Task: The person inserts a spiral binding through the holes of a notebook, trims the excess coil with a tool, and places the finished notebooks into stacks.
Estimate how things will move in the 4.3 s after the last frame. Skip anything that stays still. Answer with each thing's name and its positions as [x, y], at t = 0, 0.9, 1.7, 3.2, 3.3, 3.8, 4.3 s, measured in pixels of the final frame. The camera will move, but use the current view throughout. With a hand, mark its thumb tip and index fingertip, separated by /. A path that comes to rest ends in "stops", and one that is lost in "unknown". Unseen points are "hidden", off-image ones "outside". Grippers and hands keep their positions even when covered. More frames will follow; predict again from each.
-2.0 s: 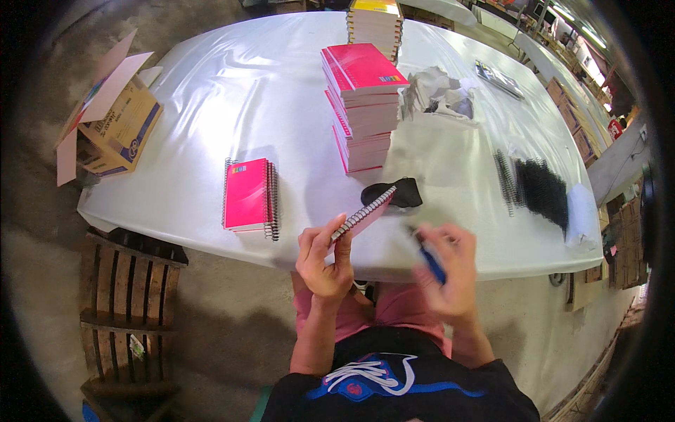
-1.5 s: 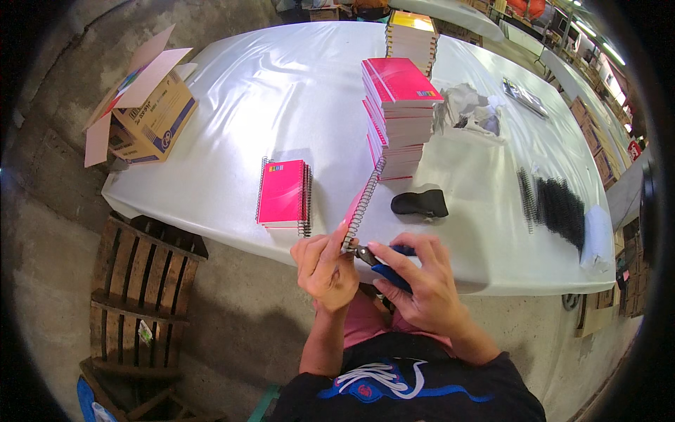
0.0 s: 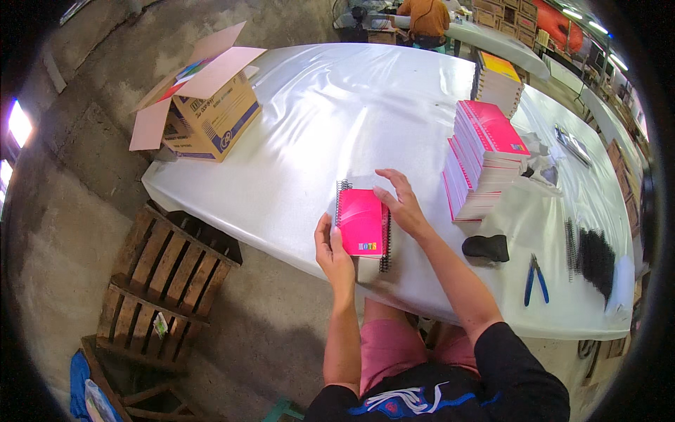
pink spiral notebook: [493, 128] [506, 120] [439, 276] [449, 266] stops
black spiral coil: hidden hidden [557, 226] [502, 275] stops
left hand: [333, 227]/[328, 216] [401, 234]/[370, 202] [457, 291]/[453, 270] [478, 277]/[465, 260] stops
right hand: [375, 192]/[375, 176] [520, 132]/[525, 136] [555, 237]/[558, 233] [491, 281]/[490, 268] stops

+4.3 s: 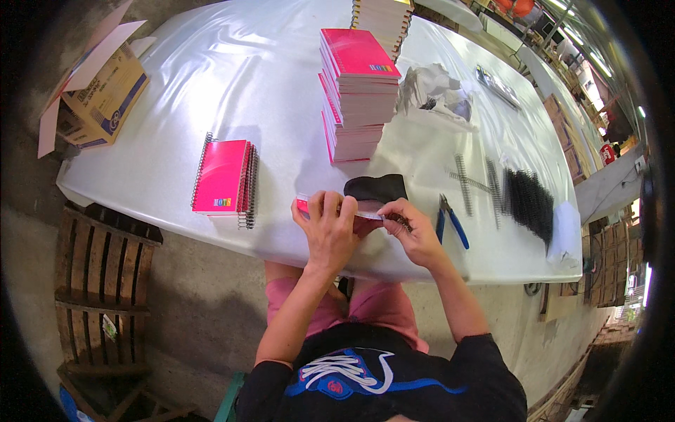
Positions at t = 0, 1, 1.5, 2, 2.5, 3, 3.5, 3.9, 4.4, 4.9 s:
pink spiral notebook: [341, 214] [342, 212] [346, 222] [348, 219] [349, 219] [351, 213] [341, 211] [356, 214] [366, 205] [347, 195]
blue-handled cutting pliers: [449, 216] [449, 216] [449, 216] [449, 216] [449, 216] [449, 216] [449, 216] [449, 216] [427, 222] [384, 249]
black rubber pad: [376, 188] [376, 188] [376, 188] [416, 217] [383, 204] [387, 189] [354, 208] [369, 178] [398, 181] [398, 181]
black spiral coil: [398, 219] [393, 226] [405, 246] [408, 245] [399, 242] [387, 223] [380, 223] [366, 208] [367, 197] [349, 190]
left hand: [368, 221]/[351, 207] [377, 217]/[358, 214] [369, 240]/[345, 213] [373, 234]/[342, 211] [363, 230]/[343, 212] [362, 219]/[334, 190] [368, 221]/[319, 183] [358, 209]/[322, 184] [348, 211]/[342, 195] [340, 217]/[331, 195]
right hand: [384, 224]/[381, 213] [380, 226]/[380, 219] [405, 217]/[393, 177] [398, 220]/[393, 205] [393, 218]/[382, 205] [382, 205]/[372, 193] [365, 196]/[350, 186] [390, 184]/[380, 168] [422, 238]/[440, 214] [378, 260]/[384, 229]

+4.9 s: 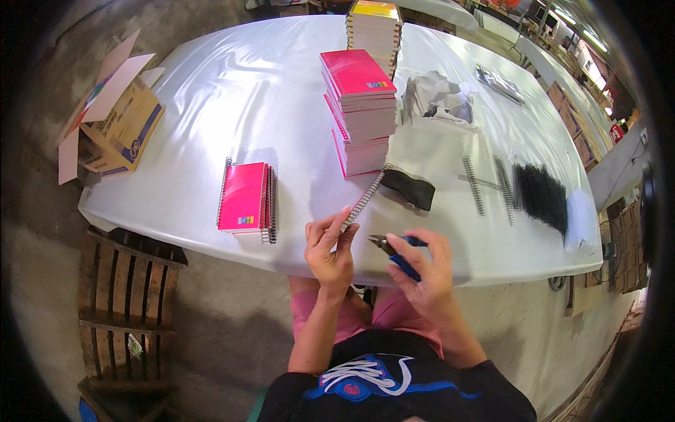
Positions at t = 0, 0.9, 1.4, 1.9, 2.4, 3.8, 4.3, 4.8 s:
pink spiral notebook: [361, 206] [324, 210] [269, 162] [249, 199] [256, 193] [244, 194] stops
pink spiral notebook: [358, 72] [358, 72] [358, 72] [358, 72] [358, 72] [346, 236] [357, 231] [358, 228]
blue-handled cutting pliers: [397, 252] [418, 234] [422, 244] stops
black spiral coil: [363, 202] [310, 192] [244, 158] [269, 205] [278, 201] hidden hidden hidden
black spiral coil: [485, 183] [485, 183] [485, 183] [485, 183] [485, 183] [481, 177] [413, 229] [409, 227]
left hand: [356, 227]/[345, 207] [280, 227]/[260, 213] [211, 227]/[202, 213] [207, 240]/[216, 208] [204, 223]/[229, 193] [363, 240]/[358, 225] [389, 230]/[362, 224] [390, 229]/[364, 218]
right hand: [394, 264]/[397, 234] [412, 244]/[423, 219] [280, 127]/[279, 106] [236, 180]/[221, 164] [266, 140]/[254, 161] [469, 185]/[467, 171] [408, 233]/[397, 218] [405, 231]/[390, 216]

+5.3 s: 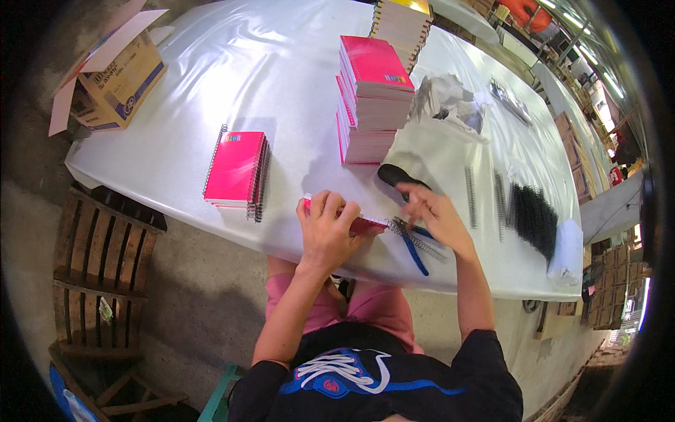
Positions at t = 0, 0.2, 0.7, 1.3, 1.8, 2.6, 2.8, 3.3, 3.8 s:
pink spiral notebook: [348, 219] [349, 218] [350, 220] [349, 222] [358, 222] [358, 212] [358, 210] [362, 209] [356, 212]
black rubber pad: [401, 179] [400, 182] [402, 222] [385, 224] [385, 193] [363, 178] stops
black spiral coil: [417, 241] [421, 246] [427, 254] [415, 244] [399, 225] [369, 201] [384, 201] stops
left hand: [373, 230]/[354, 213] [377, 230]/[354, 214] [377, 233]/[351, 218] [374, 231]/[347, 212] [366, 225]/[343, 204] [360, 215]/[350, 200] [356, 217]/[348, 201] [358, 216]/[358, 200] [360, 214]/[346, 196]
right hand: [408, 208]/[403, 192] [410, 199]/[408, 171] [398, 225]/[392, 218] [393, 220]/[384, 208] [381, 207]/[373, 194] [373, 210]/[376, 200] [370, 213]/[376, 199] [375, 212]/[375, 195] [371, 212]/[370, 197]

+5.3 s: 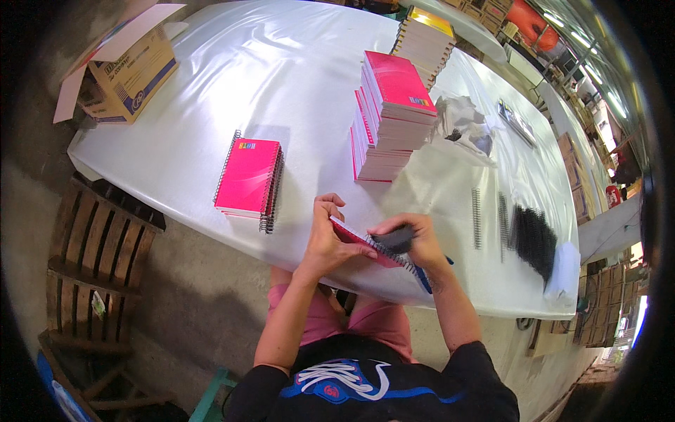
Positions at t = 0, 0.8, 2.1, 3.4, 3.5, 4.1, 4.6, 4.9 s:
pink spiral notebook: [367, 246] [371, 244] [370, 231] [380, 231] [379, 231] [376, 241] [369, 232] [370, 220]
blue-handled cutting pliers: [426, 273] [426, 273] [426, 273] [426, 273] [426, 273] [450, 257] [433, 278] [398, 271]
black rubber pad: [393, 238] [397, 230] [437, 208] stops
black spiral coil: [390, 254] [391, 248] [365, 223] [381, 222] [381, 220] [378, 219] [370, 221] [377, 218]
left hand: [375, 251]/[336, 214] [374, 249]/[339, 212] [355, 230]/[348, 225] [356, 229]/[348, 219] [354, 229]/[347, 219] [354, 235]/[349, 226] [347, 227]/[340, 219] [361, 239]/[355, 227]
right hand: [391, 233]/[385, 227] [380, 230]/[370, 223] [375, 229]/[373, 217] [417, 265]/[444, 239] [414, 266]/[441, 240] [421, 275]/[450, 241] [406, 285]/[433, 254] [381, 290]/[396, 256]

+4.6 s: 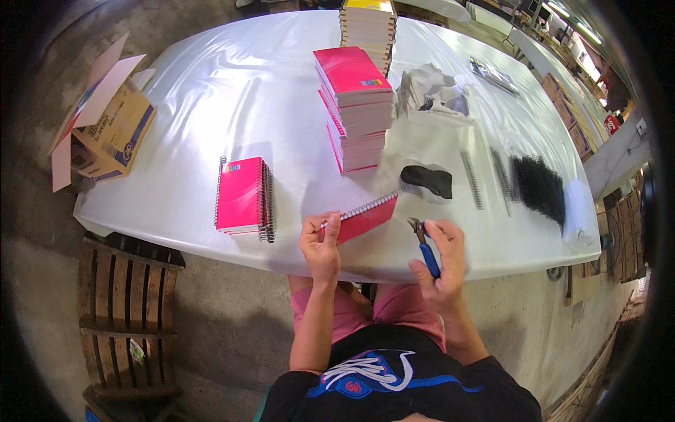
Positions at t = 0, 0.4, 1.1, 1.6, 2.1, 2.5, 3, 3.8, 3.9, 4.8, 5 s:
pink spiral notebook: [364, 219] [359, 208] [345, 200] [323, 226] [240, 237] [240, 187] [242, 192] [234, 192] stops
pink unbound notebook: [351, 70] [351, 70] [351, 70] [351, 70] [351, 70] [351, 70] [351, 70] [350, 71] [363, 70] [352, 222] [354, 227]
blue-handled cutting pliers: [426, 249] [390, 249] [368, 267] [457, 227] stops
black spiral coil: [363, 209] [365, 205] [356, 196] [320, 205] [241, 218] [218, 172] [222, 187] hidden hidden hidden hidden
black spiral coil: [471, 179] [471, 179] [471, 179] [471, 179] [471, 179] [471, 179] [471, 179] [471, 179] [471, 177] [471, 167] [489, 183]
left hand: [342, 220]/[335, 214] [356, 228]/[346, 218] [341, 228]/[328, 220] [260, 238]/[268, 220] [207, 249]/[206, 234] [213, 218]/[210, 208] [199, 227]/[218, 198] [188, 254]/[176, 248] [205, 244]/[177, 240] [365, 226]/[363, 209] [394, 234]/[362, 216]
right hand: [408, 262]/[426, 225] [385, 272]/[388, 236] [378, 288]/[371, 255] [402, 236]/[411, 202] [257, 220]/[222, 163] [238, 158]/[234, 143] [259, 149]/[253, 151] [355, 71]/[384, 53] [367, 80]/[387, 68] [469, 172]/[474, 168] [492, 164]/[491, 152]

